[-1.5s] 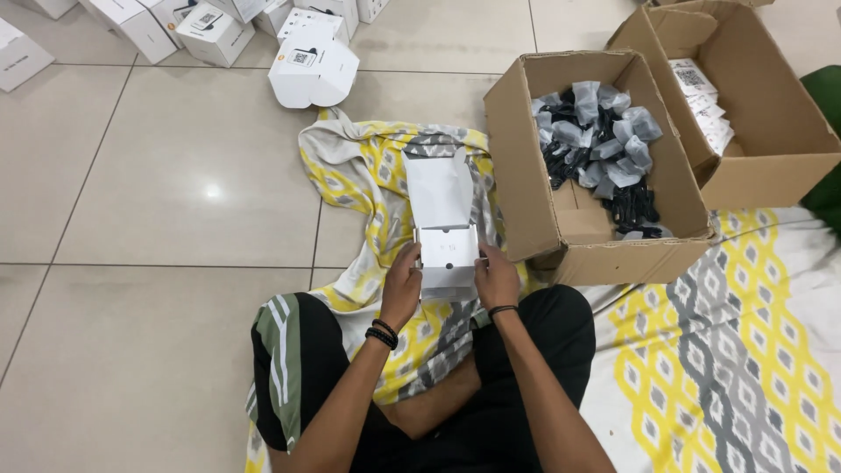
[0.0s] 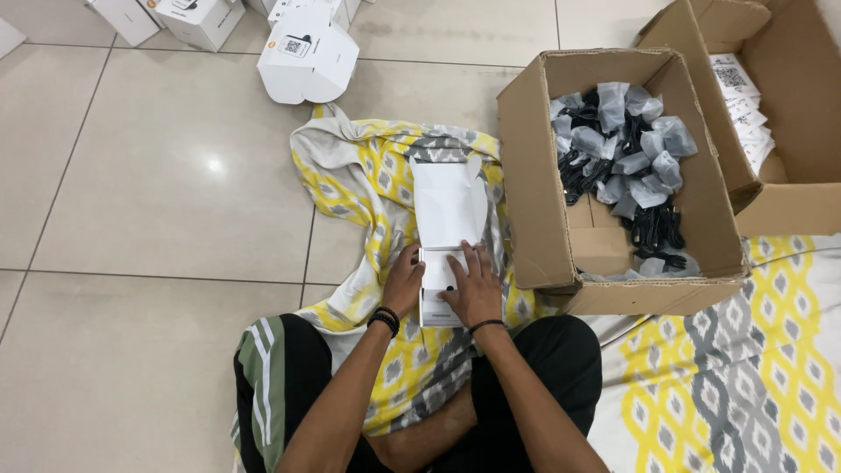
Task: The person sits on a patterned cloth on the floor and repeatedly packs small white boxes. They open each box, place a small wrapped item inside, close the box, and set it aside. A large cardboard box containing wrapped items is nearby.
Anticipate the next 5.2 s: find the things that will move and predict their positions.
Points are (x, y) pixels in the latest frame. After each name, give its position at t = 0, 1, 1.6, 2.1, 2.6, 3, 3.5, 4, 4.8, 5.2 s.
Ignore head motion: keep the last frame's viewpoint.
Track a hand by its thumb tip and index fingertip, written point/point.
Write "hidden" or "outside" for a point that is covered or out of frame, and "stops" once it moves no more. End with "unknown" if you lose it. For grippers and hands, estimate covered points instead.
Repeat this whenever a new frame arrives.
white product box: (444, 279) (449, 294) (454, 301) (449, 277) (705, 321) (775, 293) (792, 299) (809, 305) stops
white product box: hidden hidden hidden (246, 286) (246, 286) (246, 286) (260, 295) (313, 262) (494, 334) (474, 308)
left hand: (423, 265)/(419, 246) (435, 299)/(418, 277) (418, 300)/(422, 278) (432, 304)/(409, 277) (724, 389)/(739, 321) (713, 341)/(737, 295) (241, 325)/(196, 318) (257, 295)/(248, 276) (502, 353)/(511, 297) (467, 377)/(484, 353)
right hand: (443, 297)/(450, 258) (473, 299)/(479, 284) (501, 309)/(483, 291) (473, 316)/(488, 282) (756, 415)/(811, 399) (802, 318)/outside (310, 316)/(311, 298) (360, 313)/(356, 293) (518, 320)/(501, 302) (481, 345)/(474, 342)

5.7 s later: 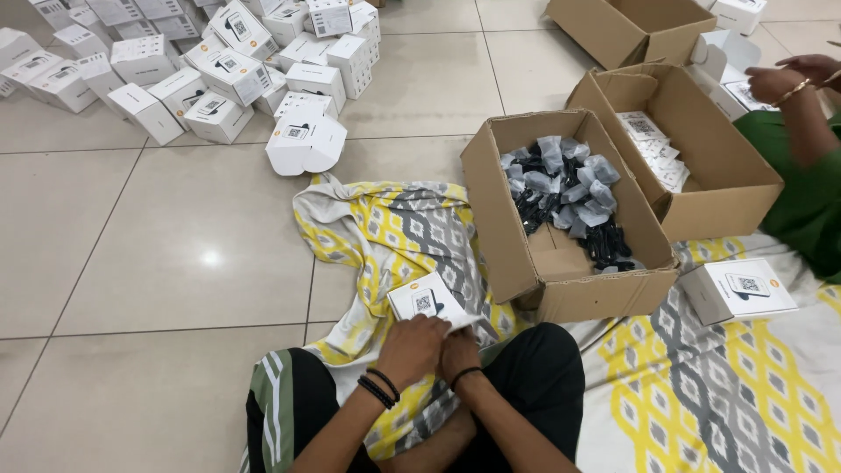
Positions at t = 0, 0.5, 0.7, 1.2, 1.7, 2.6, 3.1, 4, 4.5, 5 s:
white cardboard insert: hidden (433, 320) (433, 320) (436, 321) (357, 301) (361, 319) stops
small plastic-wrapped item: hidden hidden hidden hidden hidden hidden hidden (487, 251) (413, 330) (430, 336)
coiled black cable: hidden hidden hidden hidden hidden hidden hidden (519, 290) (444, 327) (442, 318)
left hand: (438, 342)/(445, 331) (415, 297)/(422, 277) (427, 324)/(425, 299) (433, 326)/(428, 297) (353, 310)/(328, 284) (426, 334)/(427, 335) (527, 208)/(522, 207) (480, 246)/(476, 235) (405, 340)/(400, 334) (440, 349)/(438, 339)
right hand: (443, 356)/(449, 350) (437, 355)/(433, 334) (439, 365)/(435, 341) (437, 370)/(435, 351) (434, 370)/(436, 357) (508, 286)/(506, 278) (534, 230)/(528, 220) (519, 307)/(520, 291) (445, 333)/(437, 321) (443, 363)/(442, 340)

